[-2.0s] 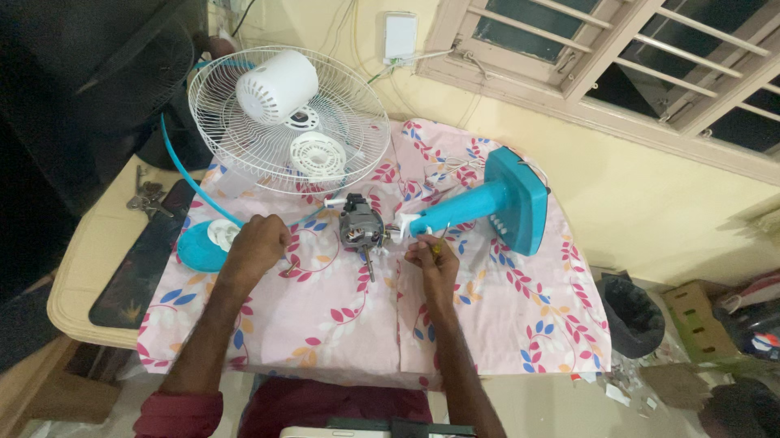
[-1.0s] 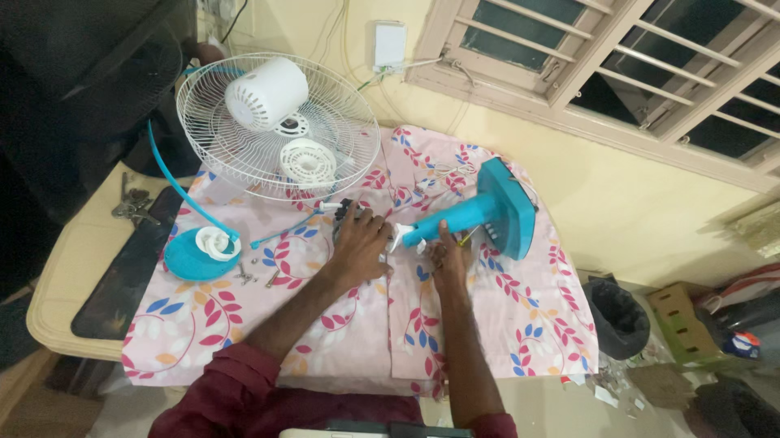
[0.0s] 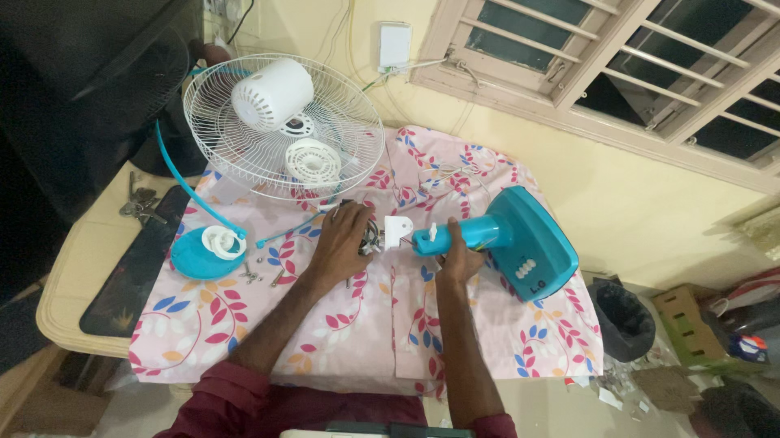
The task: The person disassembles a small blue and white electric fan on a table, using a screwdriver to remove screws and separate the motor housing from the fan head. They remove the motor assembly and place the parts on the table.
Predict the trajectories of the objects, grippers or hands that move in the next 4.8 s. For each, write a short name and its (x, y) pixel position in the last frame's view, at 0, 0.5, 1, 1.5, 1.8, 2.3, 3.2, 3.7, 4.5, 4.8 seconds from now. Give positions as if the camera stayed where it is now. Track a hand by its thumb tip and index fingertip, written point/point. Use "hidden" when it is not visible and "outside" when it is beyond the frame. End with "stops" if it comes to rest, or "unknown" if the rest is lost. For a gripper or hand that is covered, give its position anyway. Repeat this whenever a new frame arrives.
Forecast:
small yellow-handled screwdriver: (477, 248) (487, 244) (482, 247) (480, 247) (478, 246) (477, 255) (436, 259) (415, 262) (419, 267) (420, 267)
left hand: (369, 253)/(372, 211) (363, 251)/(363, 203) (363, 250)/(365, 208) (339, 251)/(371, 217) (361, 261)/(370, 211) (364, 259)/(370, 205) (363, 257)/(367, 210) (347, 251)/(376, 235) (390, 265)/(391, 257) (390, 262)/(393, 255)
right hand: (452, 220)/(460, 230) (462, 215)/(462, 226) (455, 230)/(457, 239) (455, 234)/(458, 238) (454, 235)/(453, 240) (460, 237)/(484, 240) (392, 260)/(391, 247) (403, 263)/(407, 250) (400, 266)/(401, 258) (401, 270)/(401, 258)

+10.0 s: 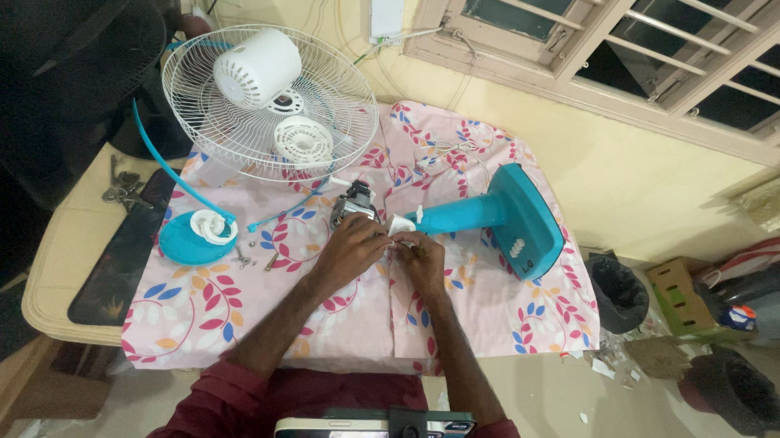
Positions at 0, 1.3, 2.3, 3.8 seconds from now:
left hand: (383, 250)/(388, 240) (384, 249)/(388, 238) (383, 247)/(387, 239) (371, 227)/(371, 222)
right hand: (395, 248)/(393, 239) (400, 245)/(399, 238) (403, 252)/(396, 236) (414, 234)/(418, 226)

